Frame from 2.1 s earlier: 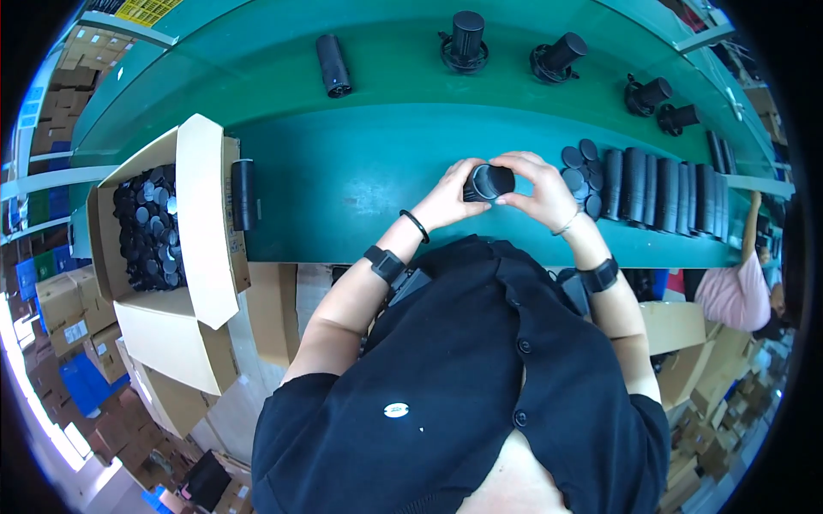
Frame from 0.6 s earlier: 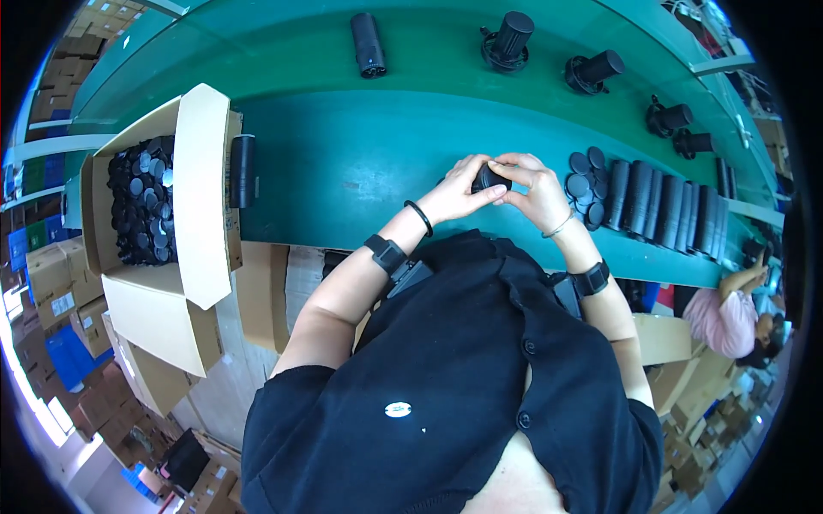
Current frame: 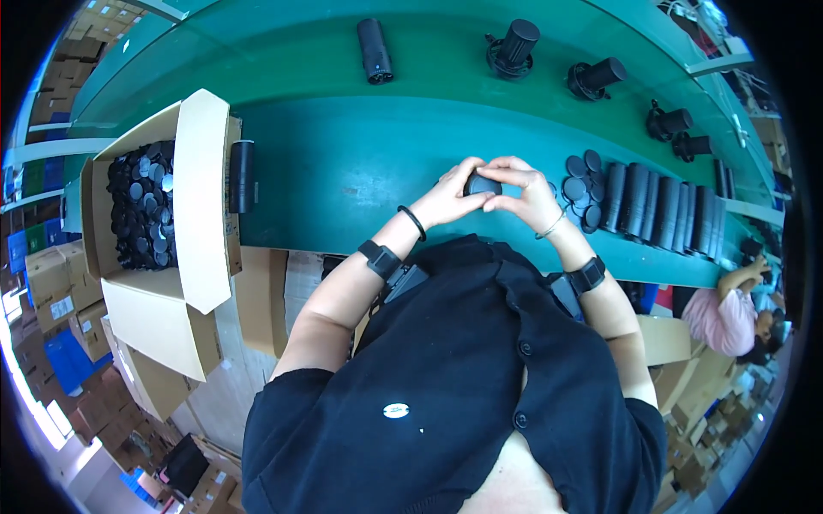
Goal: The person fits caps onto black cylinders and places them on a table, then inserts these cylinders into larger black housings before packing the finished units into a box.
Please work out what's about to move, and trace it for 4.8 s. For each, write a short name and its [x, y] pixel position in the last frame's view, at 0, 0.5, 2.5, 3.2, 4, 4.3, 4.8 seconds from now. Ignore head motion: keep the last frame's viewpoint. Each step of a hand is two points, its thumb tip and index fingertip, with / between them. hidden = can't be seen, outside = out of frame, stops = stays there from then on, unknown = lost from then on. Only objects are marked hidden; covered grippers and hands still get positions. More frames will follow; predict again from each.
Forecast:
black plastic cylinder: [478, 186] [469, 186] [342, 41] [367, 44] stops
black plastic cylinder: [240, 176] [240, 176] hidden [240, 152] [478, 172] [486, 172] [467, 162]
left hand: [494, 197]/[487, 167] [485, 205]/[478, 162] [358, 79]/[340, 62] [262, 146]/[235, 148] [480, 186]/[473, 144] [486, 192]/[479, 148] [460, 160]/[446, 127]
right hand: [488, 200]/[481, 170] [473, 187]/[463, 173] [510, 197]/[502, 190] [541, 221]/[535, 215] [491, 188]/[479, 158] [500, 194]/[483, 174] [557, 184]/[556, 179]

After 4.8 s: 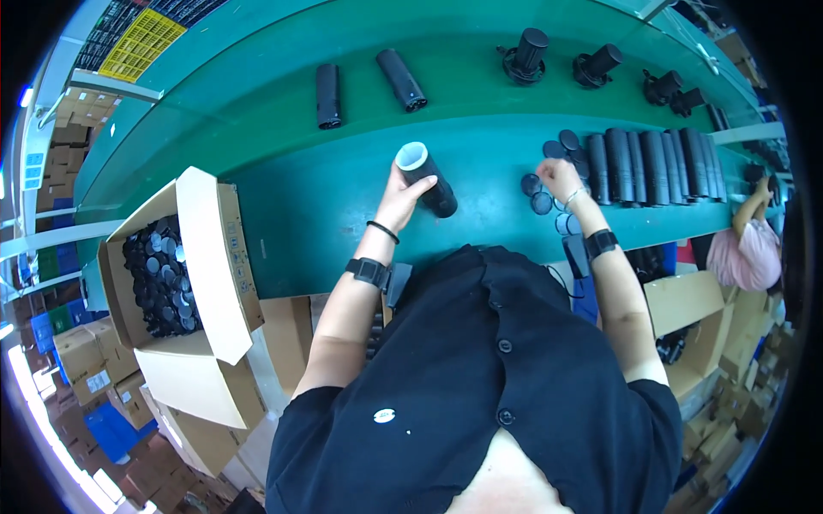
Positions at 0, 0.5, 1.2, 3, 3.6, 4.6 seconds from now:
black plastic cylinder: [427, 181] [434, 178] [464, 198] [466, 190] [461, 191] [452, 196]
round black cap: hidden [532, 180] [506, 165] [477, 182] [503, 212] [479, 186]
left hand: [434, 178]/[415, 151] [445, 172]/[423, 149] [477, 208]/[471, 167] [482, 207]/[467, 167] [480, 211]/[470, 170] [486, 200]/[470, 171]
right hand: [538, 174]/[536, 170] [528, 192]/[538, 171] [514, 158]/[510, 150] [489, 202]/[476, 163] [517, 225]/[481, 192] [488, 205]/[472, 175]

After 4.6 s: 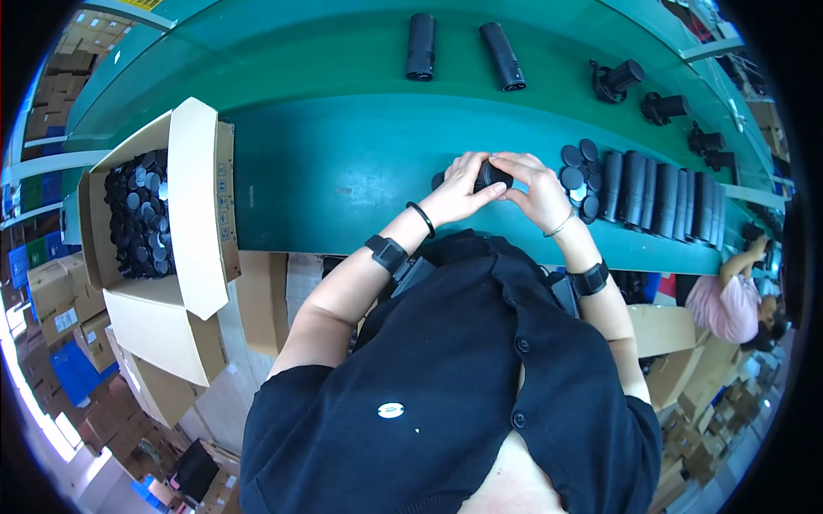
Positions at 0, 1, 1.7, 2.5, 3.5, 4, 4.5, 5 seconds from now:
black plastic cylinder: [478, 179] [479, 176] [487, 180] [382, 45] [409, 44] stops
round black cap: [498, 173] [487, 174] [464, 171] hidden hidden hidden hidden hidden
left hand: [502, 189]/[490, 157] [495, 188]/[487, 160] [484, 188]/[478, 143] [395, 63]/[373, 55] [549, 193]/[532, 177] [545, 153]/[539, 143] [590, 194]/[587, 200] [585, 208]/[573, 209]
right hand: [504, 196]/[496, 162] [493, 193]/[482, 162] [473, 168]/[459, 153] [526, 159]/[521, 151] [494, 154]/[495, 159] [527, 69]/[515, 69] [647, 85]/[631, 57] [628, 75]/[603, 53]

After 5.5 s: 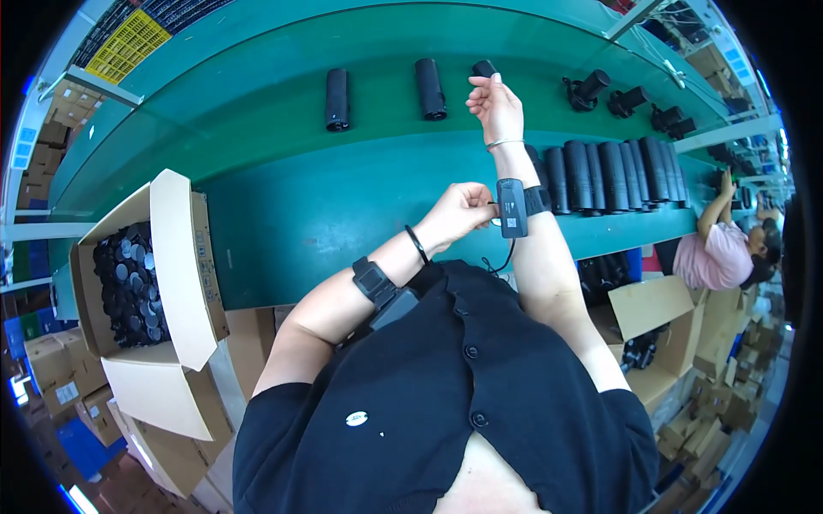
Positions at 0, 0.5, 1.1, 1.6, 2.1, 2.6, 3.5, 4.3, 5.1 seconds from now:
left hand: [499, 208]/[491, 212] [462, 189]/[468, 196] [481, 243]/[474, 222] [520, 246]/[511, 233] [488, 279]/[479, 275] [455, 329]/[446, 336] [426, 353]/[419, 352] [403, 409]/[399, 411] [348, 388]/[348, 388]
right hand: [499, 75]/[475, 80] [472, 93]/[459, 100] [481, 105]/[458, 95] [480, 101]/[459, 88] [410, 130]/[387, 134] [368, 172]/[336, 183] [311, 222]/[276, 257] [419, 320]/[414, 312] [352, 322]/[351, 319]

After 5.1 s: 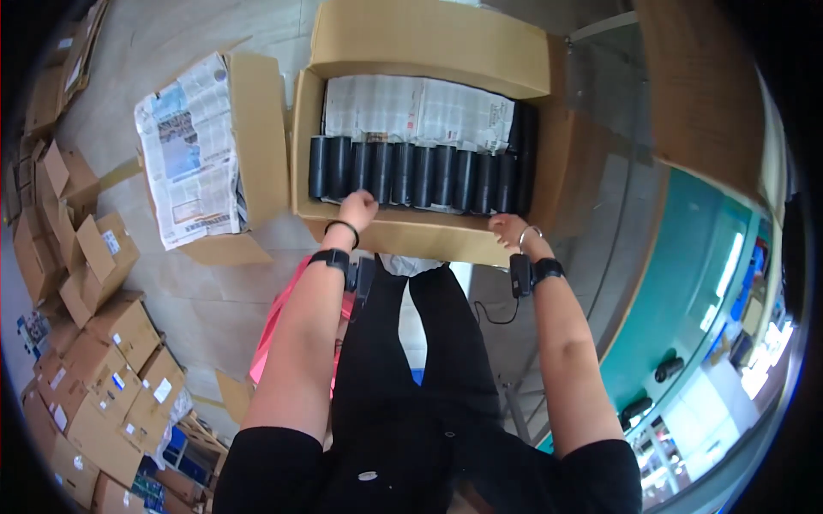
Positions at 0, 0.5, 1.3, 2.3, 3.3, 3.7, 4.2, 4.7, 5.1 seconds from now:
bunch of black cylinders: [431, 177] [436, 179] [427, 179] [426, 181] [432, 184] [473, 267] [647, 379] [668, 336] [660, 326]
black cylinder with white liner: hidden hidden hidden hidden hidden hidden [661, 401] [653, 371] [644, 372]
left hand: [382, 205]/[377, 201] [387, 163]/[363, 150] [381, 165]/[364, 153] [400, 170]/[397, 164] [405, 174]/[414, 175] [434, 258]/[453, 243] [666, 353]/[651, 348] [700, 318]/[685, 311] [685, 312]/[683, 281]
right hand: [495, 238]/[493, 230] [503, 189]/[522, 177] [481, 184]/[501, 172] [467, 183]/[474, 170] [469, 192]/[471, 165] [534, 304]/[530, 229] [654, 422]/[662, 376] [669, 379]/[661, 353] [660, 377]/[647, 357]

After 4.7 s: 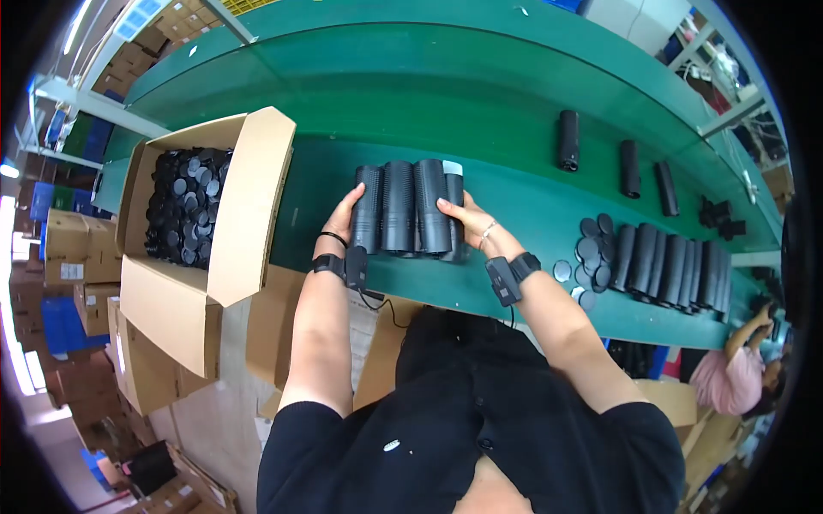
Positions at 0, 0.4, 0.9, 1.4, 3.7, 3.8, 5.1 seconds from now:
black cylinder with white liner: [454, 209] [463, 217] [502, 217] [523, 215] [539, 236] [539, 235] [534, 242]
left hand: [364, 185]/[377, 191] [364, 208]/[359, 195] [358, 209]/[329, 193] [367, 208]/[346, 181] [536, 255]/[533, 233] [536, 255]/[530, 237] [527, 259]/[536, 227]
right hand: [437, 204]/[444, 191] [448, 209]/[465, 197] [489, 218]/[510, 197] [509, 231]/[533, 198] [546, 255]/[549, 242] [545, 255]/[547, 242] [533, 267]/[535, 245]

